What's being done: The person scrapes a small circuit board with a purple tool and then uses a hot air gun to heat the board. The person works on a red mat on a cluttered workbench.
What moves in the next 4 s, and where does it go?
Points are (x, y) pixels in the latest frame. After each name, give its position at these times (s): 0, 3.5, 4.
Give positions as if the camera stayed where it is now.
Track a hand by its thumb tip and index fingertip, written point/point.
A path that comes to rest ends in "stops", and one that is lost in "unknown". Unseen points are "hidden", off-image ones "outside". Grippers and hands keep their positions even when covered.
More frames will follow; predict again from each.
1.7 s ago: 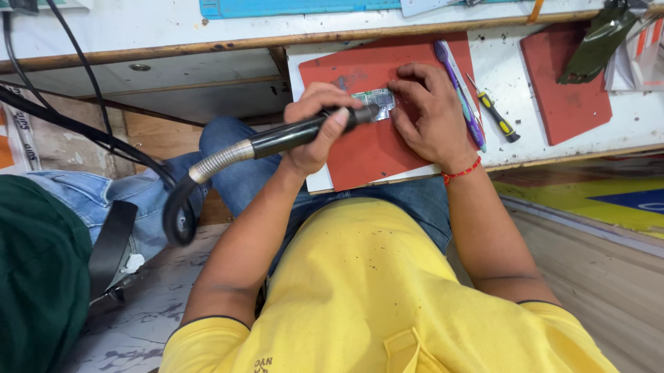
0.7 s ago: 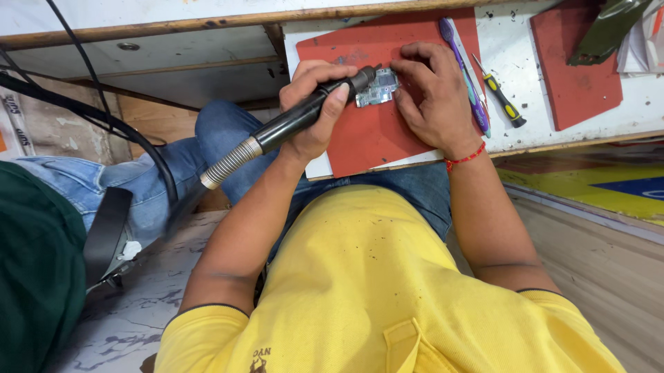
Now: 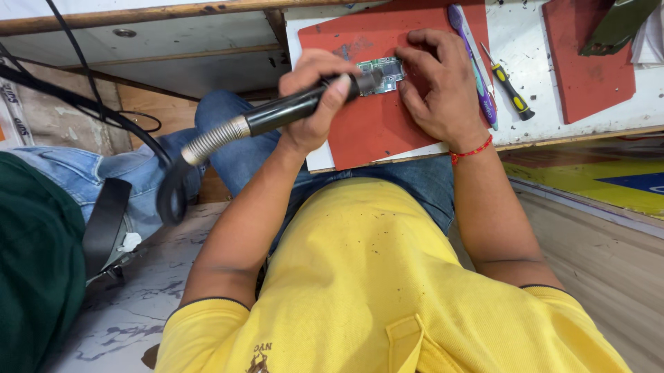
black hot air gun: (280, 112) (268, 146) (276, 153)
small green circuit board: (381, 76) hidden (365, 83)
left hand: (348, 87)/(353, 74) (332, 112)/(331, 89) (340, 119)/(337, 95)

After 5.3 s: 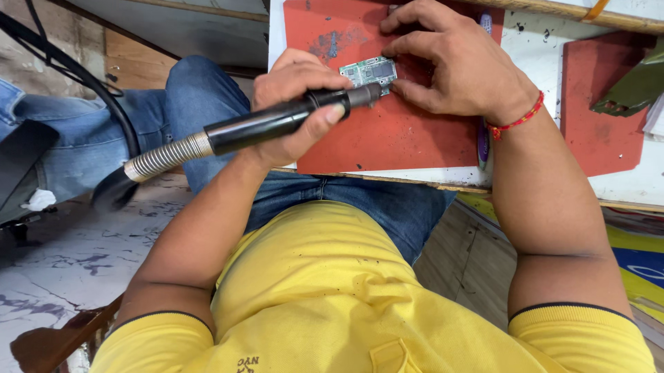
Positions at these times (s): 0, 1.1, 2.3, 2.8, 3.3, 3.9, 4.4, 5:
black hot air gun: (254, 127) (273, 126) (277, 113) (281, 127) (275, 128) (237, 113) (234, 137) (238, 126)
small green circuit board: (369, 75) (390, 73) (391, 76) (390, 77) (385, 68) (374, 63) (355, 51) (368, 53)
left hand: (337, 103)/(337, 76) (350, 103)/(352, 77) (358, 102)/(359, 71) (360, 105)/(359, 75) (355, 113)/(355, 78) (322, 92)/(320, 59) (311, 96)/(305, 70) (314, 91)/(305, 66)
right hand: (399, 87)/(393, 57) (420, 85)/(413, 52) (418, 83)/(409, 51) (418, 86)/(412, 52) (412, 82)/(406, 47) (400, 71)/(395, 38) (390, 62)/(392, 38) (389, 78)/(384, 37)

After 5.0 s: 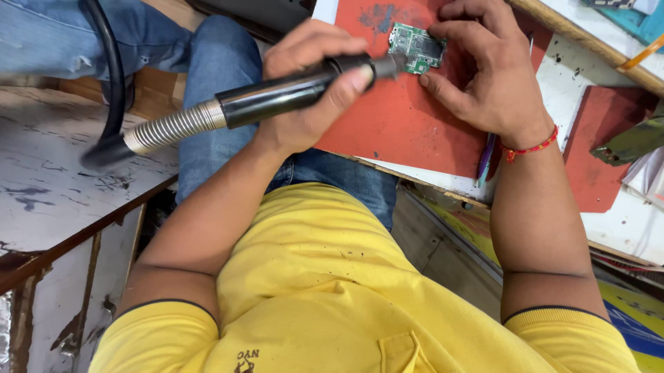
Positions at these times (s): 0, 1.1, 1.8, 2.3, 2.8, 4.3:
black hot air gun: (270, 97) (267, 105) (247, 95) (265, 96) (274, 95) (285, 79)
left hand: (363, 78)/(358, 48) (360, 74)/(355, 44) (349, 63)/(344, 37) (370, 84)/(362, 50) (380, 91)/(373, 47) (386, 75)/(385, 39)
right hand: (431, 80)/(440, 35) (434, 77)/(436, 33) (434, 74)/(436, 32) (431, 80)/(436, 33) (442, 74)/(444, 33) (451, 67)/(458, 34)

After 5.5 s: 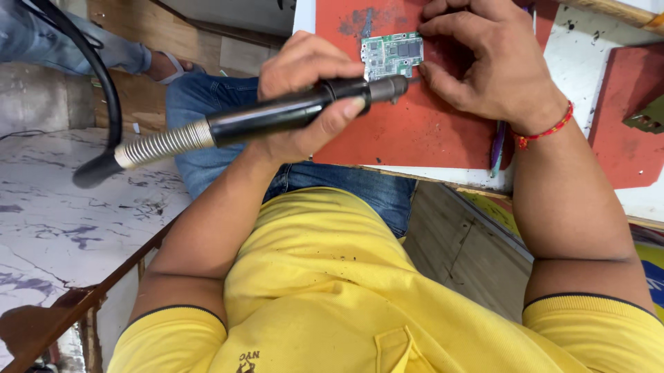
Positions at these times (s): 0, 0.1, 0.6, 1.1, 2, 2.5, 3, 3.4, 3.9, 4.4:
black hot air gun: (261, 118) (261, 114) (288, 141) (286, 119) (288, 117) (269, 107) (272, 110) (276, 107) (260, 68) (237, 114)
small green circuit board: (392, 55) (394, 59) (405, 103) (412, 89) (409, 81) (397, 68) (391, 74) (393, 51) (394, 35) (370, 66)
left hand: (355, 101)/(350, 65) (357, 98)/(350, 63) (385, 88)/(380, 55) (375, 105)/(371, 81) (375, 103)/(368, 77) (356, 80)/(348, 49) (346, 77)/(343, 50) (350, 80)/(345, 54) (344, 55)/(344, 28) (307, 76)/(309, 56)
right hand: (433, 67)/(434, 36) (434, 69)/(435, 39) (426, 84)/(425, 49) (446, 95)/(443, 62) (442, 92)/(439, 59) (429, 73)/(424, 39) (424, 74)/(414, 40) (424, 65)/(420, 24) (425, 56)/(423, 14) (398, 74)/(389, 40)

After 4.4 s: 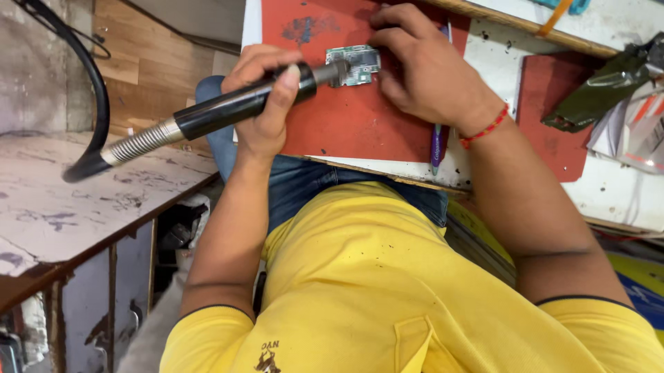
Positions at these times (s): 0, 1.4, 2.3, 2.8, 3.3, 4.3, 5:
black hot air gun: (223, 111) (199, 77) (216, 60) (193, 98) (230, 102) (253, 112) (254, 135)
small green circuit board: (354, 65) (348, 67) (353, 63) (354, 64) (366, 61) (370, 67) (368, 61)
left hand: (292, 72)/(294, 55) (288, 60)/(292, 58) (301, 71)/(289, 84) (281, 71)/(285, 56) (312, 71)/(305, 46) (327, 93)/(314, 68) (328, 105)/(310, 71)
right hand: (380, 73)/(371, 40) (373, 78)/(370, 45) (383, 73)/(378, 40) (386, 71)/(380, 40) (395, 69)/(392, 37) (401, 68)/(396, 41) (400, 69)/(398, 39)

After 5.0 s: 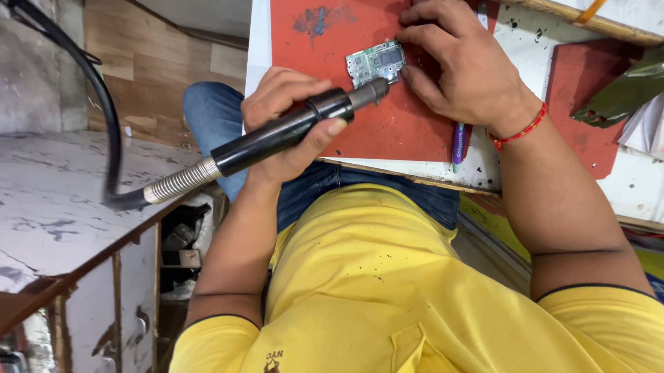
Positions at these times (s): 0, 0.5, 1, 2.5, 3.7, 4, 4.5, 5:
black hot air gun: (259, 143) (264, 131) (251, 134) (250, 129) (255, 132) (260, 134) (257, 133) (263, 134)
small green circuit board: (376, 64) (381, 72) (369, 77) (370, 73) (366, 65) (367, 77) stops
left hand: (334, 112)/(316, 77) (340, 109)/(324, 80) (334, 107)/(313, 78) (326, 96)/(307, 72) (332, 106)/(314, 74) (333, 102)/(313, 74) (336, 113)/(319, 86) (341, 118)/(324, 89)
right hand: (409, 73)/(407, 42) (407, 76)/(403, 46) (399, 77)/(395, 46) (400, 77)/(394, 42) (403, 70)/(393, 38) (402, 76)/(393, 48) (401, 83)/(393, 49) (399, 83)/(397, 53)

